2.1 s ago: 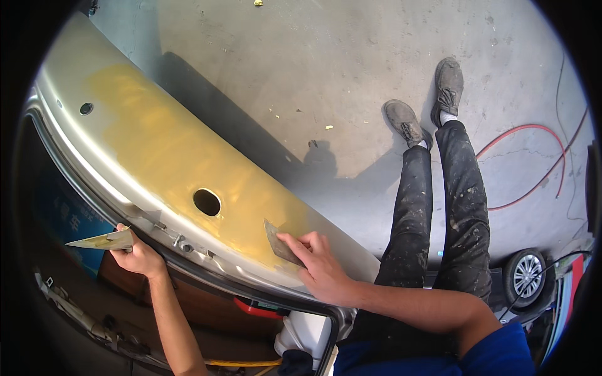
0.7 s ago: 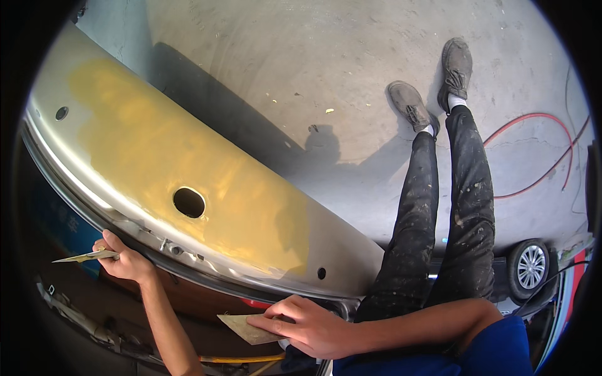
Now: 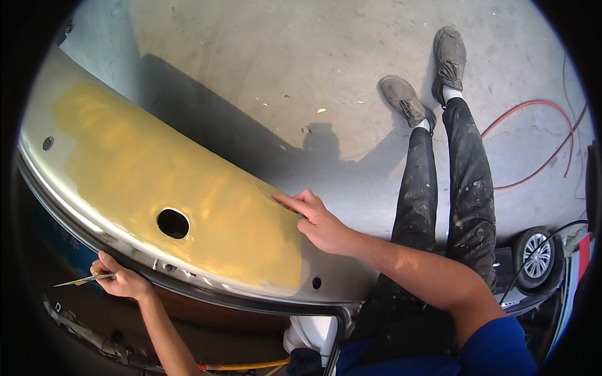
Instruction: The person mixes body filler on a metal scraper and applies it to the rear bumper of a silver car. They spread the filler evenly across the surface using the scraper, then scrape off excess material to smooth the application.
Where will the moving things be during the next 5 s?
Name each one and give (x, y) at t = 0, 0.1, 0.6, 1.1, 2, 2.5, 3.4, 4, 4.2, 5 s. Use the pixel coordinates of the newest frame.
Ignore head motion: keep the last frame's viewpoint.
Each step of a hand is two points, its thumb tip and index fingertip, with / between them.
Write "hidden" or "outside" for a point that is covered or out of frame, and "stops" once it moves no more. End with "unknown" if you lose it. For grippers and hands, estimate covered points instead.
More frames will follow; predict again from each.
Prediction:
triangular putty knife with handle: (91, 278) (90, 276) (90, 276) (88, 274) (91, 277) (92, 275) (105, 244) (115, 224) (119, 197) (423, 271)
rectangular metal scraper: (281, 201) (273, 213) (254, 325) (287, 189) (299, 190) (263, 313) (270, 229) (357, 258) (410, 258) (534, 318)
right hand: (302, 222)/(277, 198) (302, 239)/(275, 210) (290, 322)/(262, 306) (306, 202)/(288, 189) (315, 201)/(301, 194) (300, 319)/(269, 307) (293, 245)/(271, 226) (374, 272)/(363, 262) (424, 273)/(414, 260) (535, 325)/(540, 311)

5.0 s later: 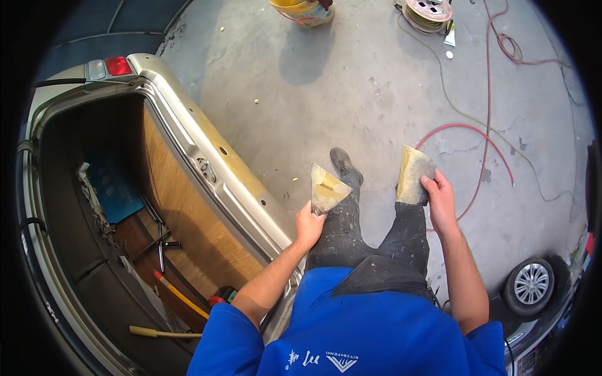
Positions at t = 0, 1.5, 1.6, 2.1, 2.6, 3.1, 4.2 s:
triangular putty knife with handle: (325, 193) (311, 243) (311, 242) (309, 243) (301, 243) (382, 147) (575, 220)
rectangular metal scraper: (415, 176) (246, 173) (243, 166) (253, 180) (276, 212) (499, 125) (568, 276)
left hand: (326, 213)/(321, 205) (312, 249)/(305, 245) (312, 249)/(305, 245) (310, 249)/(303, 246) (305, 248)/(298, 247) (397, 179)/(385, 167) (565, 227)/(565, 216)
right hand: (424, 179)/(417, 170) (259, 165)/(245, 167) (259, 164)/(244, 166) (269, 176)/(255, 179) (289, 202)/(277, 204) (510, 148)/(505, 127) (561, 286)/(567, 279)

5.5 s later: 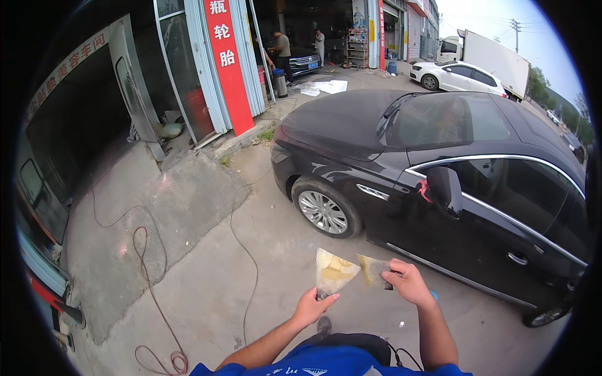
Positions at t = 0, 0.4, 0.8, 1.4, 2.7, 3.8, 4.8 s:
triangular putty knife with handle: (332, 274) (336, 253) (336, 235) (315, 239) (297, 252) (308, 259) (362, 217)
rectangular metal scraper: (376, 273) (374, 250) (381, 224) (356, 211) (329, 226) (329, 221) (343, 179)
left hand: (339, 300)/(332, 300) (345, 272)/(338, 274) (347, 254)/(341, 258) (334, 254)/(328, 258) (311, 268)/(306, 271) (319, 273)/(311, 269) (369, 240)/(357, 237)
right hand: (383, 278)/(378, 275) (383, 246)/(378, 245) (385, 219)/(382, 221) (364, 206)/(357, 208) (336, 223)/(334, 226) (332, 214)/(318, 205) (344, 182)/(330, 181)

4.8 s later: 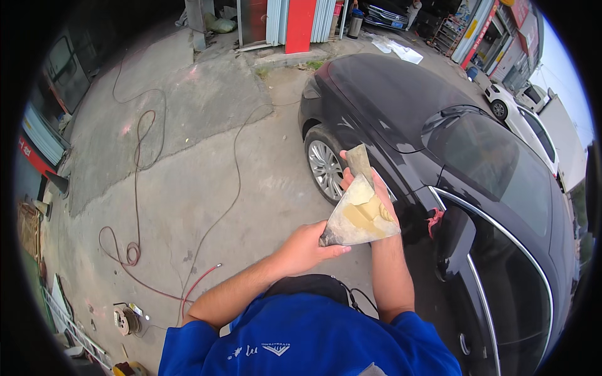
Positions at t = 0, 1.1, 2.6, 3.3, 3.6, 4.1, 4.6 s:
triangular putty knife with handle: (356, 219) (307, 199) (316, 197) (314, 181) (300, 168) (298, 174) (306, 178)
rectangular metal scraper: (359, 164) (352, 168) (402, 161) (415, 151) (390, 150) (363, 161) (386, 152)
left hand: (346, 250)/(337, 236) (303, 227)/(299, 214) (314, 229)/(306, 215) (321, 214)/(314, 206) (313, 205)/(305, 199) (309, 209)/(300, 203) (316, 210)/(307, 204)
right hand: (359, 169)/(344, 158) (371, 160)/(360, 148) (419, 162)/(414, 148) (426, 167)/(437, 156) (398, 161)/(406, 152) (375, 172)/(380, 165) (388, 170)/(400, 160)

